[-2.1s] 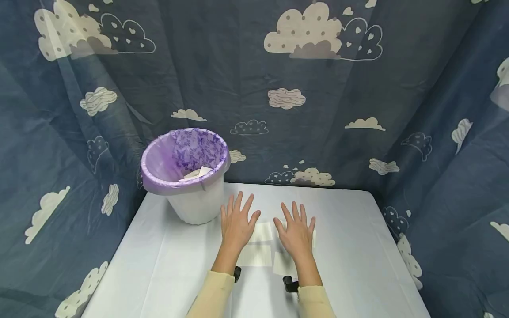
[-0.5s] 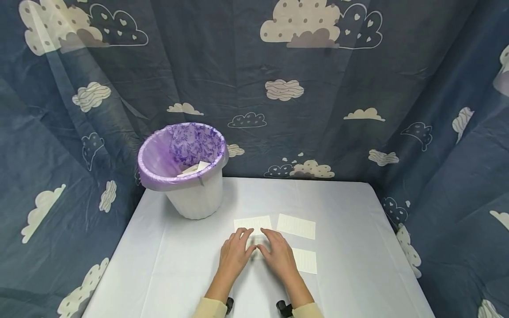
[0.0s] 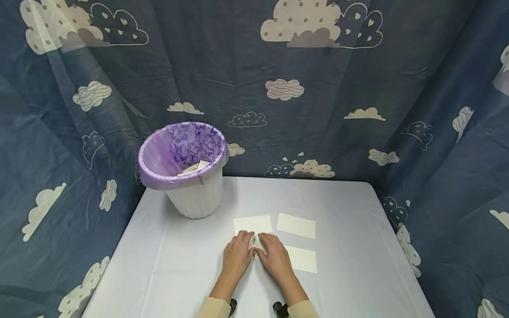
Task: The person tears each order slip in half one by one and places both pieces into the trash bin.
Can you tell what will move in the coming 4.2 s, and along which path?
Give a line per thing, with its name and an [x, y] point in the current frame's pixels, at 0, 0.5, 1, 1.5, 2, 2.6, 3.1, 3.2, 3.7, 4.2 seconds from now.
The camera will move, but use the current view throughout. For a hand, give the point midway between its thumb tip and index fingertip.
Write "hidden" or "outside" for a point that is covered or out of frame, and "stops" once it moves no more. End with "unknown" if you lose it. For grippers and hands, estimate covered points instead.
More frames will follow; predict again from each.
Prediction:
cream paper order slip: [255, 247] [255, 247] [254, 247] [254, 247] [256, 250] [260, 249] [263, 245] [263, 244] [266, 242] [267, 241]
left hand: [262, 240] [260, 241] [261, 242] [259, 242] [262, 240] [267, 238] [269, 234] [270, 233] [273, 232] [274, 231]
right hand: [265, 241] [264, 243] [263, 244] [260, 244] [264, 239] [269, 238] [272, 233] [273, 233] stops

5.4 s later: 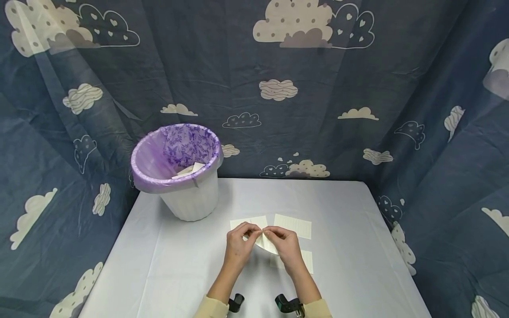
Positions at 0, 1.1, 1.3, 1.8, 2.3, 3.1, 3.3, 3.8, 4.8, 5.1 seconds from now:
cream paper order slip: [263, 241] [263, 240] [264, 239] [265, 239] [266, 239] [269, 238] [270, 238] [271, 238] [275, 236] [283, 234]
right hand: [271, 230] [274, 228] [274, 228] [276, 227] [278, 226] [281, 225] [282, 225] [284, 224] [289, 219] [294, 218]

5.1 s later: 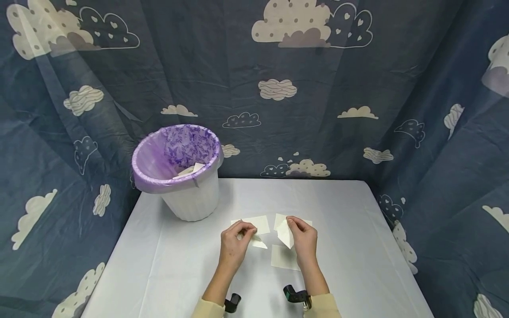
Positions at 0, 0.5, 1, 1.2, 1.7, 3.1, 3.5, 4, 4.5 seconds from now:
cream paper order slip: [283, 233] [280, 231] [274, 223] [270, 219] [261, 209] [222, 184] [211, 171] [200, 158] [192, 156]
left hand: [264, 228] [260, 225] [248, 218] [243, 214] [232, 203] [204, 176] [193, 164] [183, 154] [180, 153]
right hand: [295, 217] [291, 215] [284, 206] [280, 202] [271, 192] [232, 167] [221, 154] [210, 142] [204, 141]

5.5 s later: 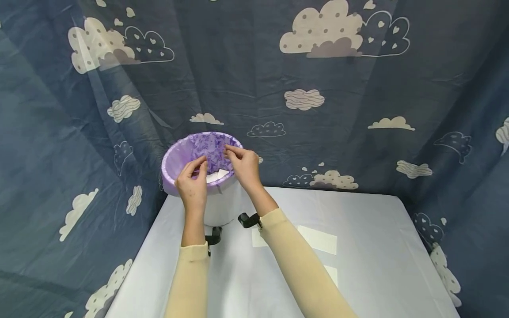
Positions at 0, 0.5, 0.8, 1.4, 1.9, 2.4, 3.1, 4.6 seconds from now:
cream paper order slip: [260, 238] [260, 238] [260, 238] [260, 238] [260, 238] [260, 238] [260, 238] [281, 244]
left hand: [214, 159] [251, 171] [265, 182] [273, 204] [275, 215] [276, 224] [275, 229] [281, 233]
right hand: [235, 148] [266, 167] [285, 183] [296, 208] [293, 219] [288, 226] [285, 227] [283, 231]

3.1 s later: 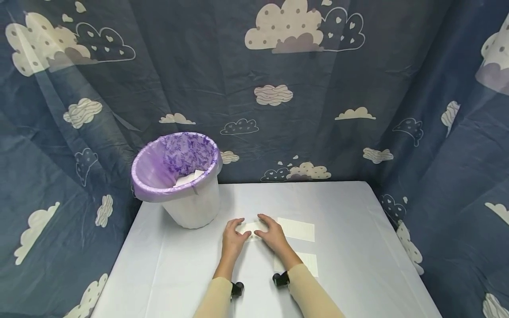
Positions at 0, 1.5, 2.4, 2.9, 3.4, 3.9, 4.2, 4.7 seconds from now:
cream paper order slip: [252, 230] [255, 237] [264, 230] stops
left hand: [255, 224] [260, 228] [267, 217] stops

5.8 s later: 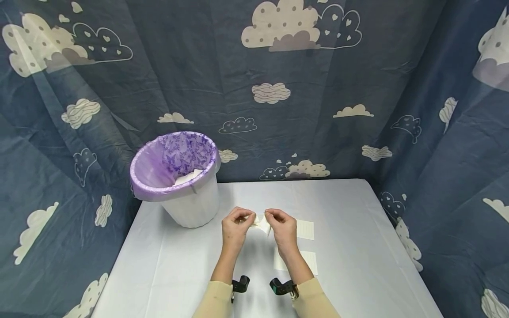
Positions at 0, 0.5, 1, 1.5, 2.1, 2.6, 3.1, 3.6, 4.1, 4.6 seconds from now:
cream paper order slip: [262, 223] [263, 223] [267, 224] [270, 224] [276, 222] [275, 222] [269, 222] [257, 212] [244, 199] [229, 187]
left hand: [262, 213] [260, 213] [259, 213] [257, 213] [256, 215] [254, 215] [252, 214] [245, 205] [232, 193] [218, 184]
right hand: [272, 211] [275, 211] [280, 209] [283, 209] [287, 208] [287, 208] [281, 207] [268, 197] [252, 183] [238, 171]

